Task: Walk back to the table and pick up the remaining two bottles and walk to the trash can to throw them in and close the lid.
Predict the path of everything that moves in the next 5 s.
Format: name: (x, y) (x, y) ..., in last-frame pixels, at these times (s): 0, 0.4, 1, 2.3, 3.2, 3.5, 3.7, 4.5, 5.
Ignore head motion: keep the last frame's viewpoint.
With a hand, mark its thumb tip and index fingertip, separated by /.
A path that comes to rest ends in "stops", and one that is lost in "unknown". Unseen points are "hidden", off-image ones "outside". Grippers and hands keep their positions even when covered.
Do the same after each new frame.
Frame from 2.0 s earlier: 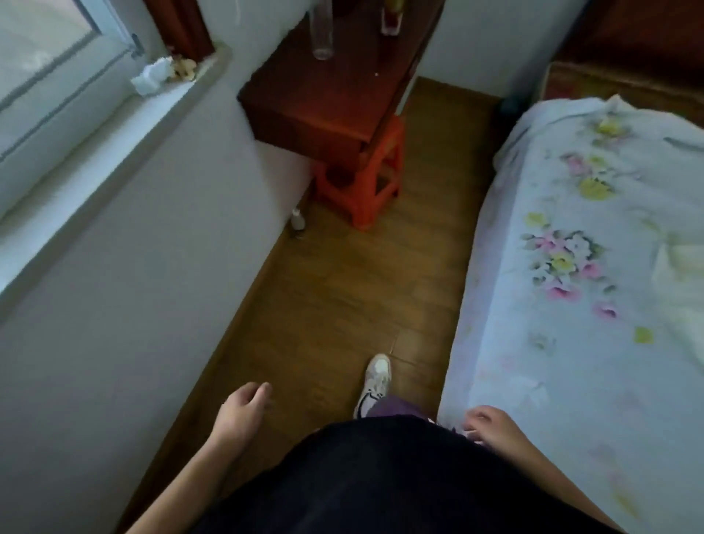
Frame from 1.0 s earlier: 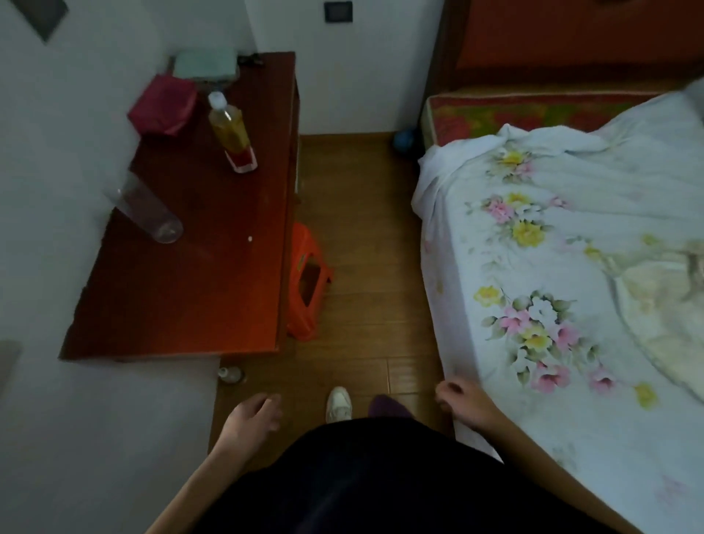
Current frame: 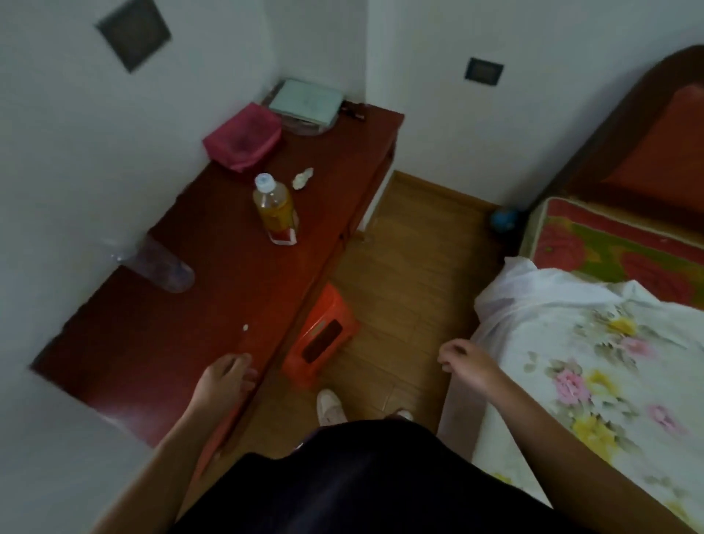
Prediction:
clear plastic water bottle: (154, 263) (154, 263) (148, 257) outside outside outside hidden hidden hidden
yellow tea bottle with red label: (276, 210) (276, 210) (277, 215) outside outside outside outside hidden hidden
left hand: (247, 359)/(255, 365) (181, 302)/(175, 308) (170, 257)/(145, 256) outside outside outside unknown
right hand: (439, 354)/(436, 357) (317, 250)/(325, 239) (262, 224)/(273, 198) outside outside outside outside unknown

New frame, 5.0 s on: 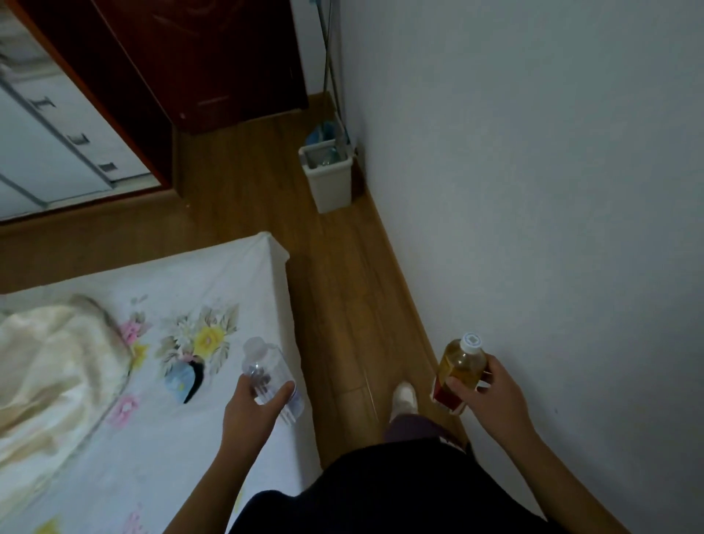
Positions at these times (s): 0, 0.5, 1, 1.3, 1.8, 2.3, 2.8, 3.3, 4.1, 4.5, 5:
clear plastic water bottle: (272, 380) (243, 273) (207, 195) (205, 129) (182, 73) (216, 38) (261, 45) (291, 90) (324, 149) stops
yellow tea bottle with red label: (459, 374) (355, 192) (291, 112) (288, 81) (246, 21) (261, 15) (268, 32) (295, 80) (313, 133) (318, 124) (319, 142)
left hand: (292, 385)/(268, 377) (260, 263)/(237, 269) (216, 179)/(204, 191) (215, 119)/(205, 122) (193, 62)/(180, 65) (218, 28)/(219, 31) (254, 40)/(263, 35) (285, 84)/(296, 83) (316, 146)/(328, 143) (313, 145)/(320, 140) (310, 136)/(312, 140)
right hand: (443, 382)/(465, 358) (351, 215)/(361, 199) (292, 133)/(304, 127) (290, 105)/(301, 99) (249, 45)/(258, 41) (261, 37)/(275, 36) (264, 54)/(287, 55) (288, 95)/(307, 102) (306, 143)/(319, 152) (313, 134)/(326, 143) (321, 149)/(328, 158)

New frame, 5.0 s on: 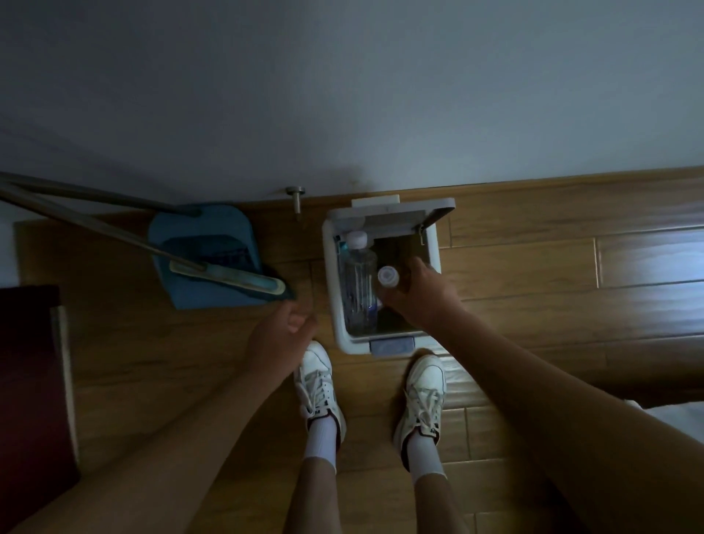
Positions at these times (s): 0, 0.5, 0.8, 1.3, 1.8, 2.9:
yellow tea bottle with red label: (394, 295) (392, 284) (383, 259) (383, 259) (383, 259) hidden
gray trash can lid: (392, 217) (392, 217) (392, 217) (392, 217) (392, 217) (385, 280)
left hand: (315, 315)/(306, 308) (292, 329)/(287, 323) (295, 327)/(290, 322) (287, 320)/(283, 316) (296, 325)/(291, 322) (298, 408)/(294, 405)
right hand: (380, 289)/(397, 272) (383, 265)/(390, 258) (369, 288)/(368, 254) (369, 285)/(369, 261) (387, 290)/(384, 256) (405, 361)/(400, 320)

